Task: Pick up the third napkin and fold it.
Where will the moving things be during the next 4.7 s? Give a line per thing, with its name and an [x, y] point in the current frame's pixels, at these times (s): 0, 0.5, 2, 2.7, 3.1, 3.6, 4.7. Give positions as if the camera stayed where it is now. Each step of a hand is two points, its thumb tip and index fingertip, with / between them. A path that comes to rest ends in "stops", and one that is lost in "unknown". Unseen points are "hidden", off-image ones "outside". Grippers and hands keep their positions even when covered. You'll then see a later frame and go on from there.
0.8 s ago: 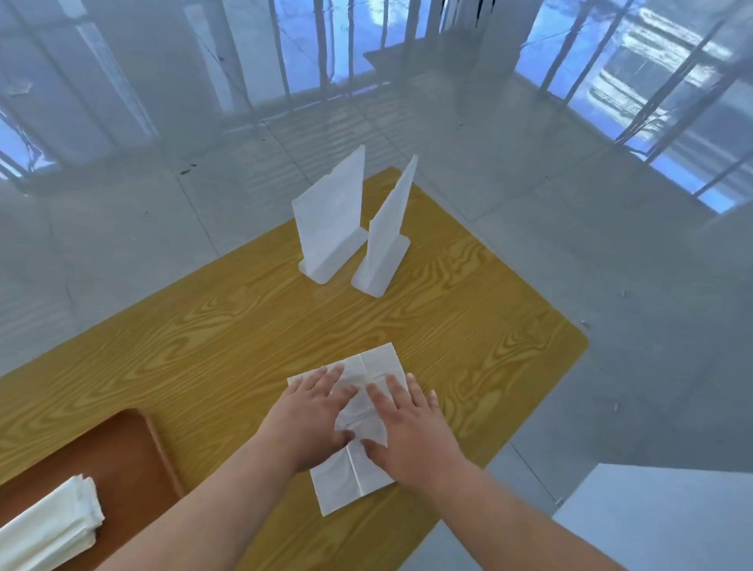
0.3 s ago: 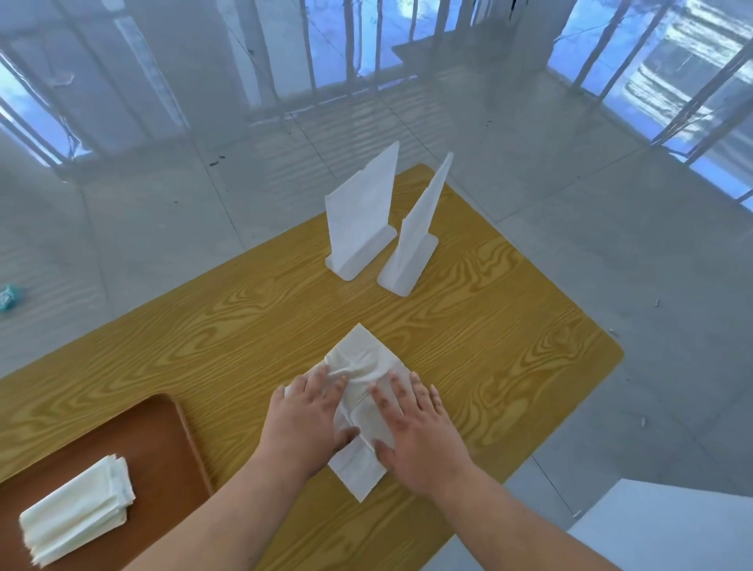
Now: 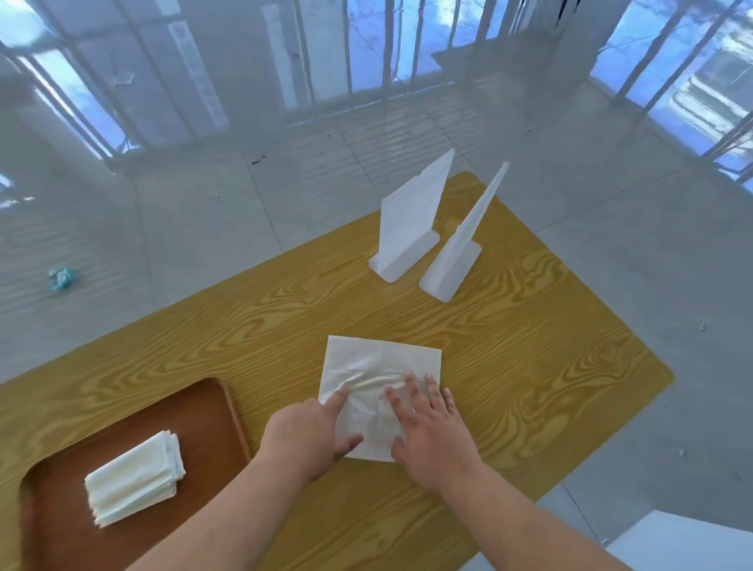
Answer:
white paper napkin: [376, 397] [360, 433] [341, 389] [244, 406] [226, 397] [218, 415] [216, 415]
left hand: [360, 429]/[341, 379] [341, 440]/[344, 389] [293, 383]/[294, 386] [222, 365]/[211, 392] [209, 407]/[196, 369] [200, 422]/[196, 393] [189, 397]/[202, 391]
right hand: [396, 433]/[390, 381] [379, 430]/[375, 381] [390, 380]/[389, 378] [254, 388]/[247, 389] [240, 399]/[255, 359] [235, 398]/[242, 353] [224, 401]/[224, 397]

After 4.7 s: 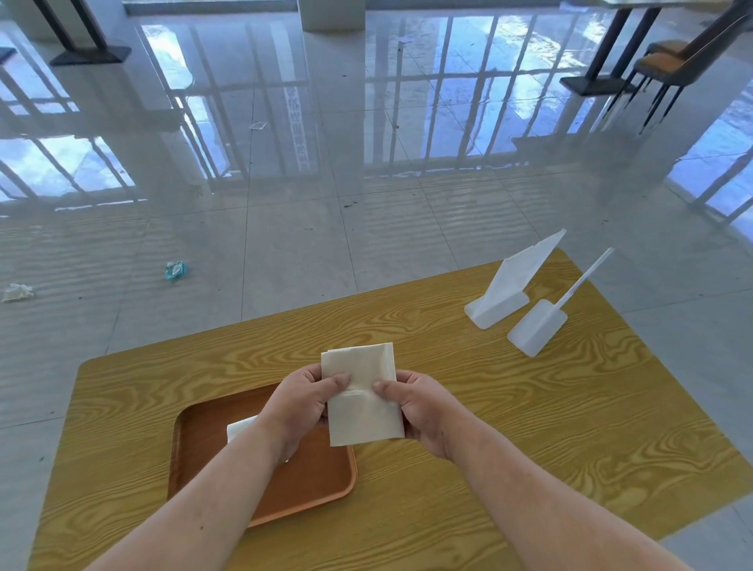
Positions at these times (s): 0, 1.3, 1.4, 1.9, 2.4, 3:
white paper napkin: [362, 394] [350, 398] [347, 398] [306, 402] [267, 423] [259, 440]
left hand: [349, 375]/[353, 374] [338, 396]/[339, 381] [335, 394]/[333, 378] [287, 393]/[289, 399] [248, 418]/[243, 429] [239, 432]/[225, 454]
right hand: [373, 385]/[367, 383] [376, 402]/[369, 376] [374, 403]/[366, 380] [332, 395]/[329, 399] [300, 419]/[295, 418] [290, 431]/[289, 435]

